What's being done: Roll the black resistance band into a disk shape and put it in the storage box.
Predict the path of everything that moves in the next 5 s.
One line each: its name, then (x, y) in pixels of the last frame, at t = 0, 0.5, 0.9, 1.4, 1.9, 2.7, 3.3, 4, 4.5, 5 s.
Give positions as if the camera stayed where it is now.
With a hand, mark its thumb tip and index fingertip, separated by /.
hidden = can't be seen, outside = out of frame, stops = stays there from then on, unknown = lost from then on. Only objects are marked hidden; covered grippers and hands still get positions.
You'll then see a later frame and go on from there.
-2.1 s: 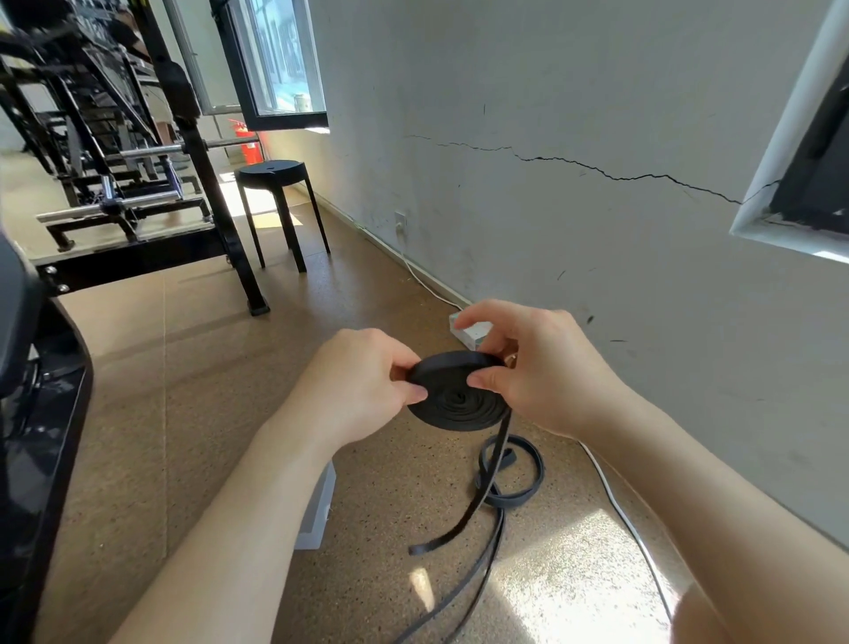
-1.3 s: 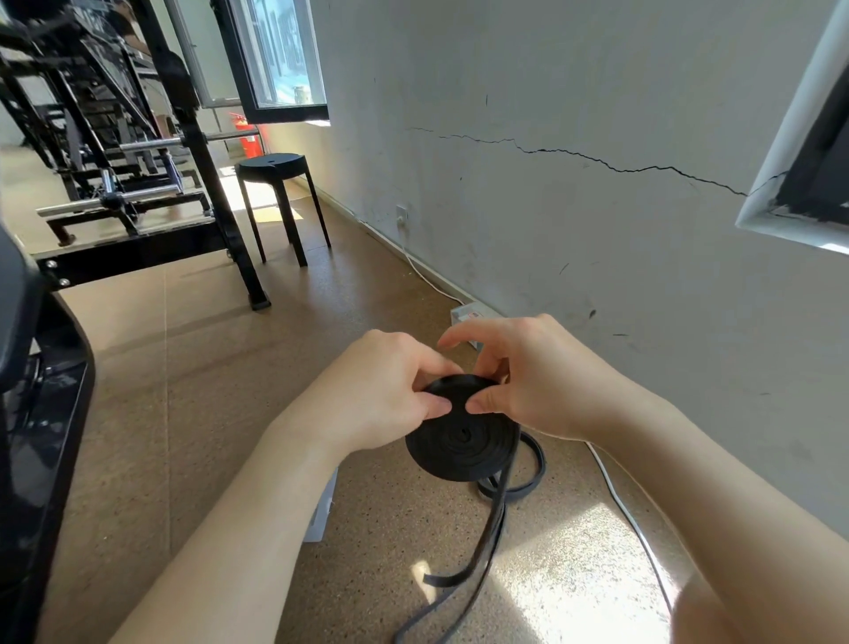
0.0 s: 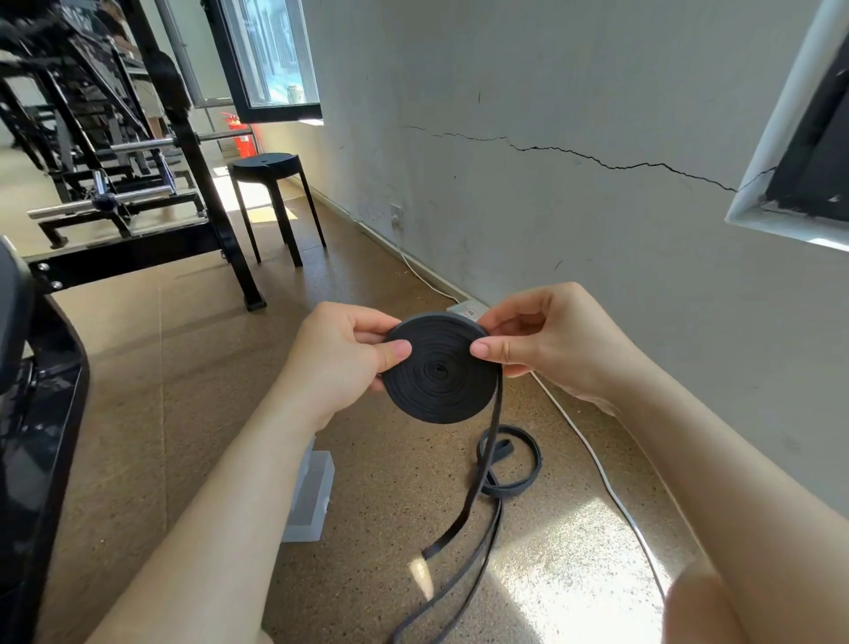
black resistance band: (440, 368) (460, 396) (450, 362) (468, 392) (461, 372) (459, 378) (457, 384) (471, 387) (450, 388) (458, 404)
left hand: (400, 346)/(410, 325) (452, 365)/(469, 350) (417, 336)/(419, 313) (450, 373)/(467, 357) (425, 352)/(433, 336) (431, 350)/(441, 332) (430, 357)/(444, 345) (438, 373)/(460, 348) (424, 362)/(437, 340) (446, 376)/(456, 355)
right hand: (468, 349)/(473, 331) (463, 360)/(459, 351) (477, 341)/(476, 323) (472, 364)/(472, 359) (484, 346)/(481, 329) (474, 357)/(469, 314) (473, 364)/(474, 343) (486, 351)/(478, 331) (461, 365)/(458, 336) (460, 368)/(464, 351)

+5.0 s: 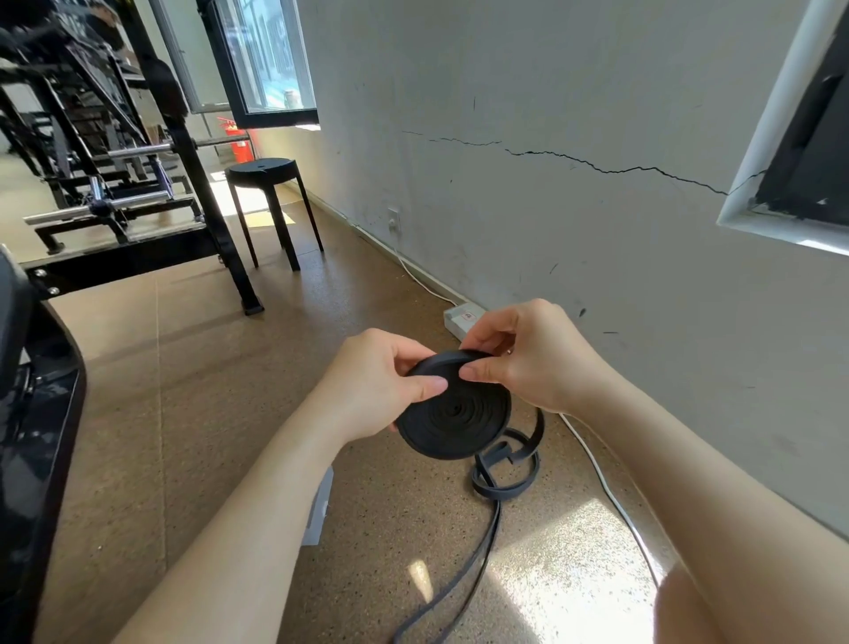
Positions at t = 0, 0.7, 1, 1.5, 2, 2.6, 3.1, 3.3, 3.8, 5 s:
black resistance band: (454, 406) (457, 399) (454, 410) (443, 389) (446, 389) (443, 394) (435, 377) (432, 376) (427, 371) (418, 382)
left hand: (442, 379)/(452, 358) (434, 375)/(444, 371) (439, 383)/(453, 370) (421, 361)/(427, 349) (416, 368)/(420, 354) (416, 369)/(430, 353) (398, 359)/(409, 339) (396, 356)/(407, 336) (388, 358)/(394, 338) (384, 346)/(395, 318)
right hand: (456, 371)/(460, 353) (466, 370)/(470, 358) (456, 376)/(459, 362) (464, 365)/(464, 346) (470, 364)/(474, 353) (462, 370)/(452, 353) (474, 370)/(478, 359) (475, 371)/(463, 348) (473, 370)/(458, 337) (452, 348)/(446, 327)

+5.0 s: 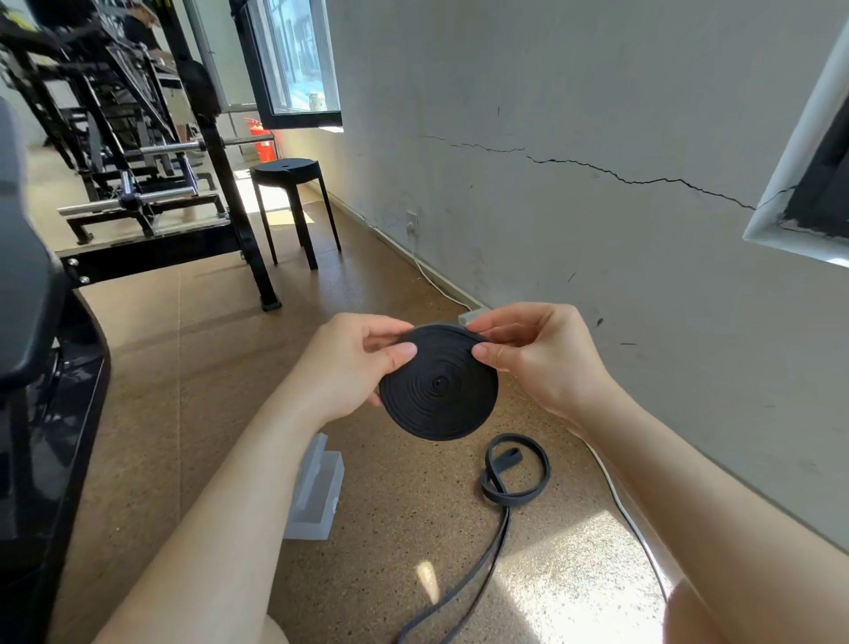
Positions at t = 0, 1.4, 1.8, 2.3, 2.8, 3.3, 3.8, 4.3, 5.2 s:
black resistance band: (439, 382) (384, 512) (390, 540) (386, 554) (384, 583) (385, 570) (381, 574) (373, 564) (375, 566)
translucent plastic storage box with hinged lid: (313, 491) (316, 481) (338, 525) (327, 503) stops
left hand: (408, 346)/(418, 319) (300, 510)/(295, 488) (322, 530)/(313, 516) (336, 533)/(346, 525) (364, 549)/(368, 530) (364, 571)/(357, 555) (368, 589)/(360, 571) (371, 581)/(363, 568) (364, 581)/(365, 560)
right hand: (474, 351)/(470, 330) (399, 493)/(396, 479) (405, 518)/(399, 505) (393, 519)/(383, 509) (385, 540)/(378, 532) (397, 534)/(391, 530) (388, 531)/(390, 534) (381, 536)/(376, 541) (385, 570)/(386, 540)

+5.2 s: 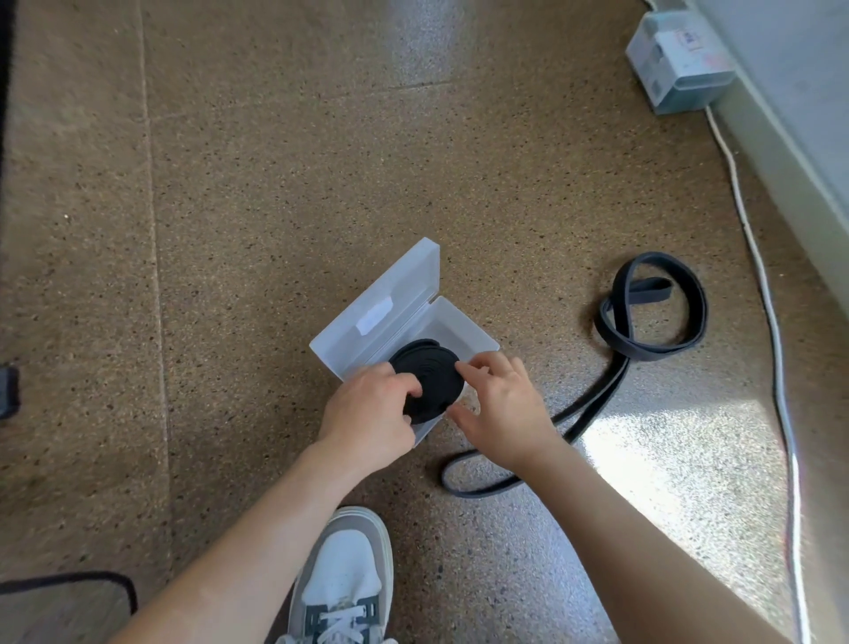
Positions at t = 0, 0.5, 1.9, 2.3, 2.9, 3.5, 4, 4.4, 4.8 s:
black resistance band: (427, 378) (420, 346) stops
black resistance band: (617, 369) (617, 369) outside outside outside outside outside outside outside
right hand: (448, 400)/(454, 357) (497, 503)/(492, 428) unknown

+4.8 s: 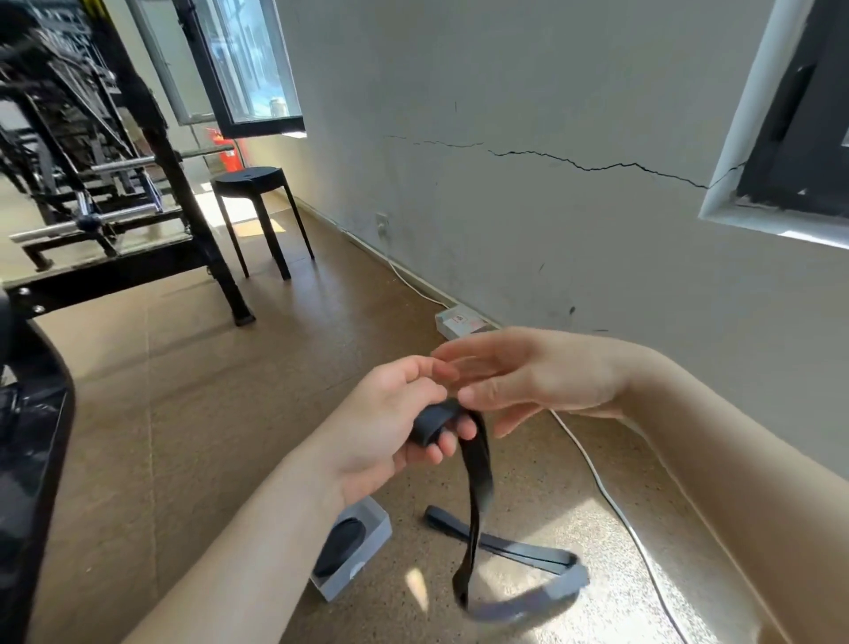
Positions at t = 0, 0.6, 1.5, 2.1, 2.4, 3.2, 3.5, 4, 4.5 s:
black resistance band: (479, 498) (467, 473) (425, 475) (407, 473) (445, 467) (427, 480) (437, 482) (416, 490) (416, 489)
left hand: (443, 389)/(462, 380) (416, 365)/(432, 328) (408, 323)/(402, 305) (407, 329)/(412, 313) (405, 334)/(410, 319) (406, 340)/(417, 330) (424, 353)/(426, 334) (415, 369)/(433, 360) (394, 368)/(402, 369)
right hand: (458, 395)/(430, 362) (438, 356)/(422, 387) (406, 357)/(407, 359) (418, 333)/(410, 322) (422, 331)/(412, 326) (420, 349)/(418, 320) (427, 359)/(430, 324) (408, 378)/(406, 297) (387, 355)/(410, 329)

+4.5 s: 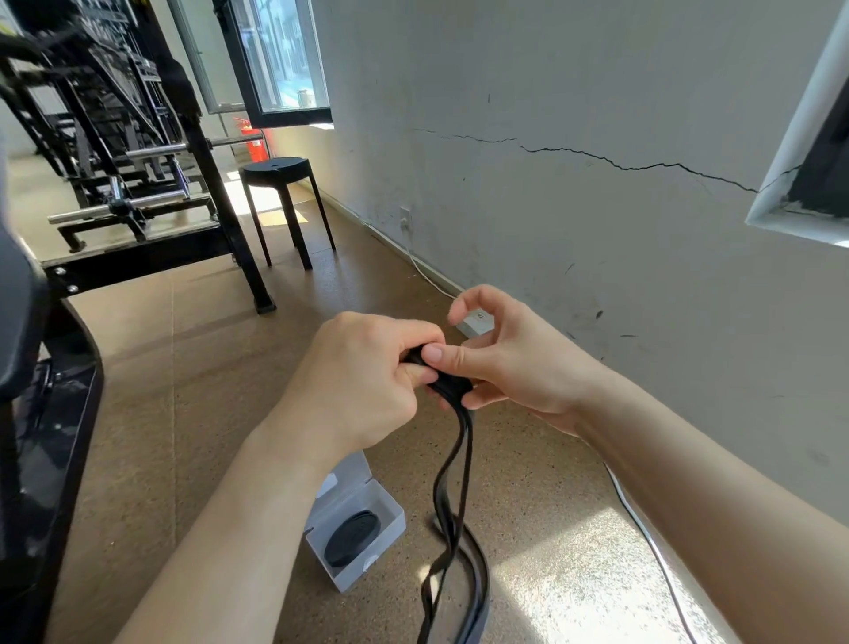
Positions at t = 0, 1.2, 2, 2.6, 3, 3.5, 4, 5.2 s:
black resistance band: (451, 491) (491, 489) (442, 478) (468, 460) (454, 417) (451, 414) (453, 400) (446, 396)
left hand: (432, 365)/(440, 367) (449, 388)/(456, 359) (423, 341)/(423, 326) (437, 380)/(446, 348) (453, 337)/(457, 330) (454, 333)/(461, 328) (465, 330)/(464, 334) (455, 355)/(459, 335)
right hand: (427, 352)/(448, 326) (421, 346)/(446, 332) (410, 389)/(409, 370) (422, 334)/(448, 325) (452, 312)/(469, 295) (453, 327)/(465, 317) (454, 320)/(465, 315) (438, 312)/(447, 294)

